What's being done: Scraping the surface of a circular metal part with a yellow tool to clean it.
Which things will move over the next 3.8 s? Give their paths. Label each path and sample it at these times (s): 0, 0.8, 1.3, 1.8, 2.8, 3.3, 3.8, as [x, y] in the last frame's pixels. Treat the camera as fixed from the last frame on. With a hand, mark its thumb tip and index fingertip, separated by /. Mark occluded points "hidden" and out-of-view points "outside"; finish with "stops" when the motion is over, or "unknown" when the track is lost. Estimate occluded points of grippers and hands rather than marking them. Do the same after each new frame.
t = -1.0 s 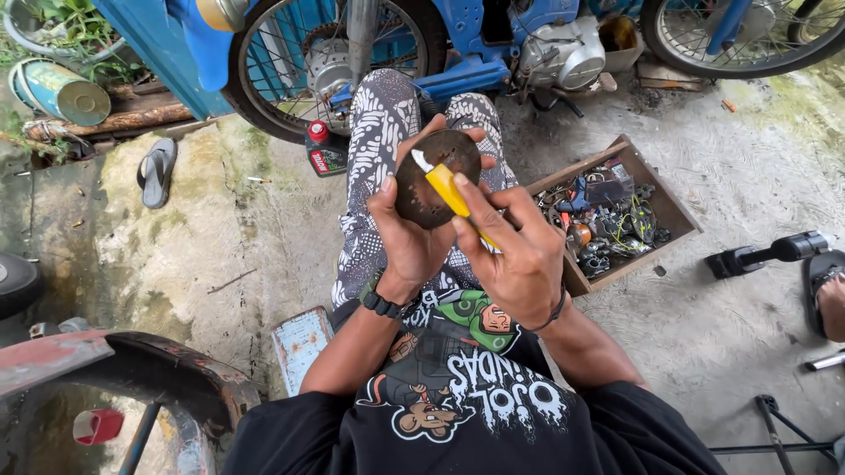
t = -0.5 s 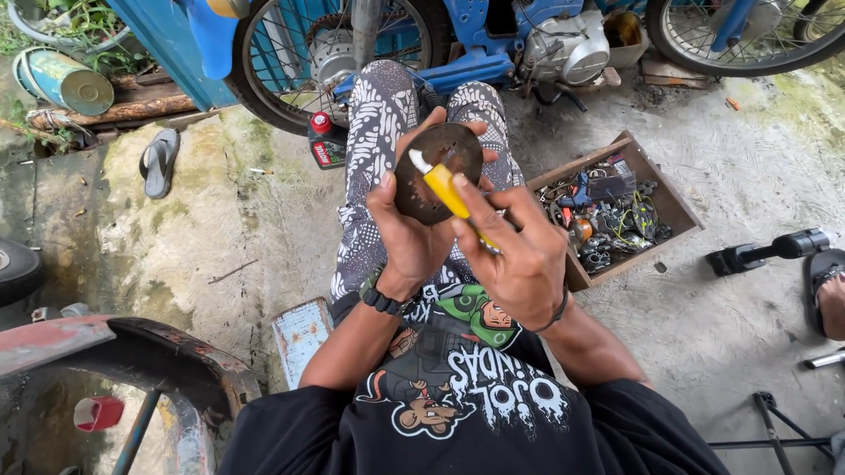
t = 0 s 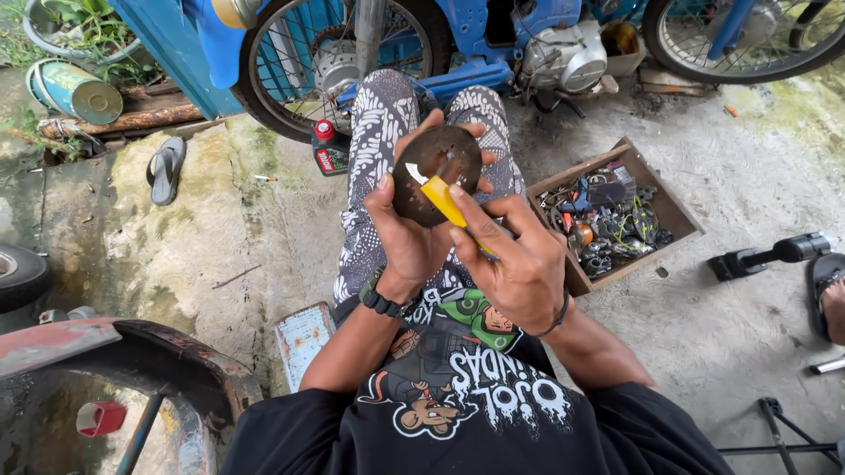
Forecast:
round dark metal plate: [437, 174] [432, 145] [431, 138] [429, 125] [431, 118] stops
yellow utility knife: [452, 207] [449, 167] [452, 153] [448, 141] [444, 152] [441, 150] [446, 143]
left hand: [389, 177]/[441, 121] [388, 141]/[436, 94] [386, 129]/[440, 92] [387, 112]/[441, 79] [391, 101]/[446, 75] stops
right hand: [457, 231]/[461, 191] [448, 198]/[452, 159] [451, 188]/[454, 148] [451, 169]/[451, 131] stops

